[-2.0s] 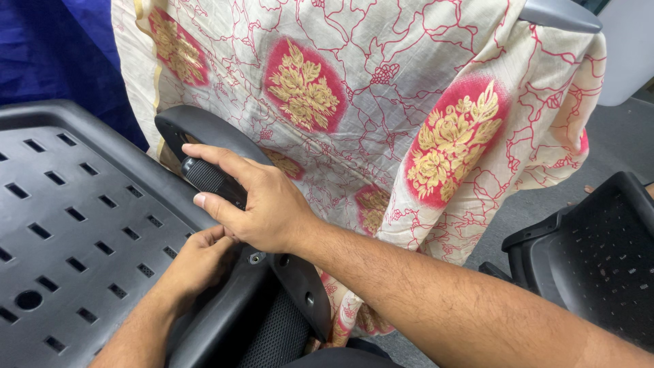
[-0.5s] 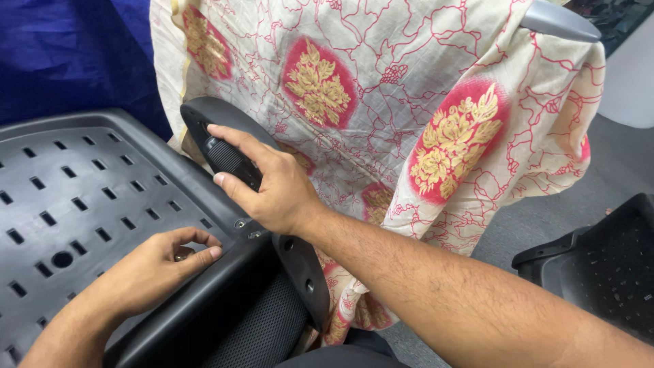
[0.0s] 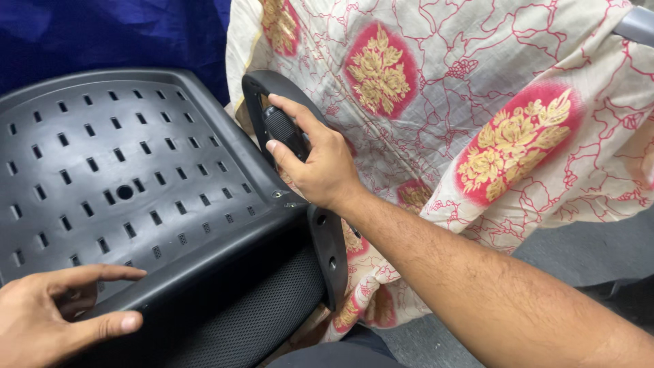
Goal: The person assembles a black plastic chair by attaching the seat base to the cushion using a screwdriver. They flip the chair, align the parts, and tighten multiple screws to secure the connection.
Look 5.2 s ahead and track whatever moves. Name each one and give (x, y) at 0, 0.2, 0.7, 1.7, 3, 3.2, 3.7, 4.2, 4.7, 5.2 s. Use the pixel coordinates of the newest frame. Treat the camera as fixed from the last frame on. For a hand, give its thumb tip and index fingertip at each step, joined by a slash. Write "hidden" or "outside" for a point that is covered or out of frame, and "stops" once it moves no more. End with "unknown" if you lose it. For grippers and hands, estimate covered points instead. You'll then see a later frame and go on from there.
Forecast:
black-handled screwdriver: (290, 138) (287, 139) (308, 181) outside outside outside outside outside outside outside
black perforated plastic chair panel: (125, 179) (120, 185) (130, 195) (27, 225) stops
left hand: (140, 320)/(129, 287) (157, 312)/(140, 277) (187, 273)/(154, 250) outside outside outside outside outside outside outside
right hand: (270, 143)/(273, 93) (269, 146)/(272, 97) (295, 170)/(293, 133) outside outside outside outside outside outside outside

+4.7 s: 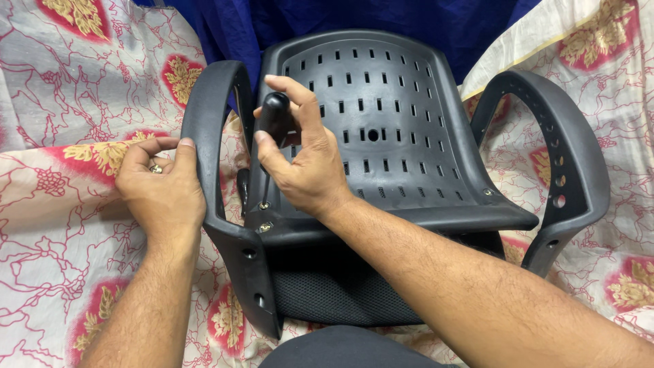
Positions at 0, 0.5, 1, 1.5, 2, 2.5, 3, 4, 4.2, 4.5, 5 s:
black-handled screwdriver: (272, 128) (268, 133) (275, 131) (289, 130) (287, 137) (330, 114) (326, 112) (333, 123) stops
brass screw: (155, 169) hidden hidden hidden hidden hidden hidden (236, 192) (234, 195) (234, 194) hidden
left hand: (187, 141)/(179, 146) (224, 184)/(229, 175) (257, 210)/(263, 198) (258, 209)/(266, 203) (256, 210)/(265, 204) (260, 209)/(271, 203) (259, 204)/(270, 199) stops
right hand: (257, 142)/(267, 83) (257, 144)/(270, 85) (266, 143)/(272, 85) (271, 142)/(294, 83) (264, 152)/(295, 95) (302, 121)/(349, 76) (298, 125)/(337, 78) (305, 139)/(342, 89) stops

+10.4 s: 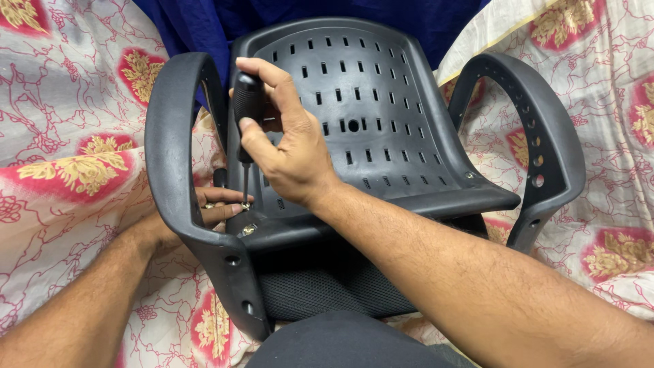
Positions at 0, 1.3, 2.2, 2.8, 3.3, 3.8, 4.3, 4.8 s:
right hand: (233, 129)/(239, 67) (234, 139)/(239, 73) (233, 126)/(240, 69) (243, 124)/(245, 70) (232, 125)/(244, 75) (240, 129)/(249, 75) (223, 140)/(238, 72) (229, 137)/(242, 69)

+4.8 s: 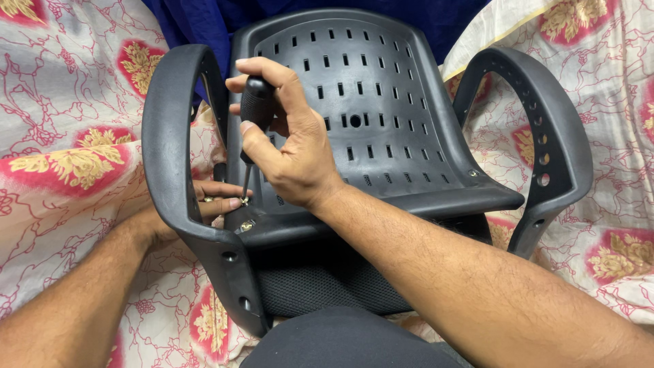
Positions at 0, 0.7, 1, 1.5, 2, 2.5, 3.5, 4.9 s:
black-handled screwdriver: (254, 118) (340, 105) (345, 104) (347, 107) stops
brass screw: (207, 198) (210, 192) (212, 190) (214, 186) stops
right hand: (229, 129)/(243, 58) (322, 97)/(365, 50) (327, 98)/(370, 53) stops

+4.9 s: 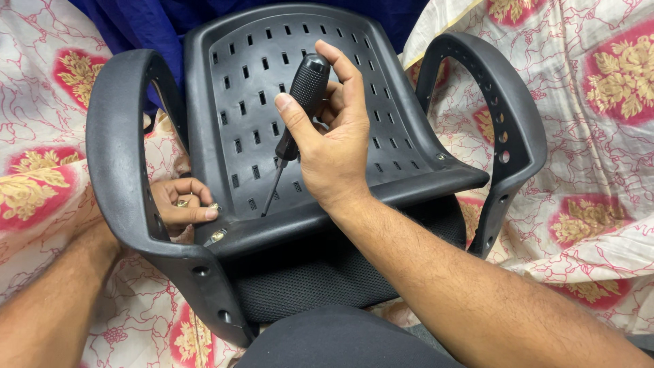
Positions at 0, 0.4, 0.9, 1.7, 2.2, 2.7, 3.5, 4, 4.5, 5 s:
black-handled screwdriver: (301, 107) (300, 109) (301, 109) (300, 108) (257, 106) (194, 126) (179, 126) (176, 131) (184, 128) (172, 134)
brass screw: (182, 203) (182, 206) (183, 205) hidden hidden hidden hidden hidden (111, 175) hidden
left hand: (215, 212)/(215, 206) (214, 211)/(220, 203) (217, 212)/(219, 212) (146, 183)/(157, 185) (52, 264)/(71, 247) (136, 271)/(162, 254) (106, 128)/(129, 115) (105, 112)/(138, 164) (142, 127)/(165, 161) (134, 122)/(165, 164)
right hand: (282, 102)/(319, 49) (281, 104)/(316, 49) (282, 105)/(317, 51) (281, 105)/(316, 49) (233, 110)/(269, 46) (165, 140)/(191, 58) (160, 151)/(169, 54) (154, 129)/(150, 54) (171, 112)/(163, 53) (160, 123)/(142, 62)

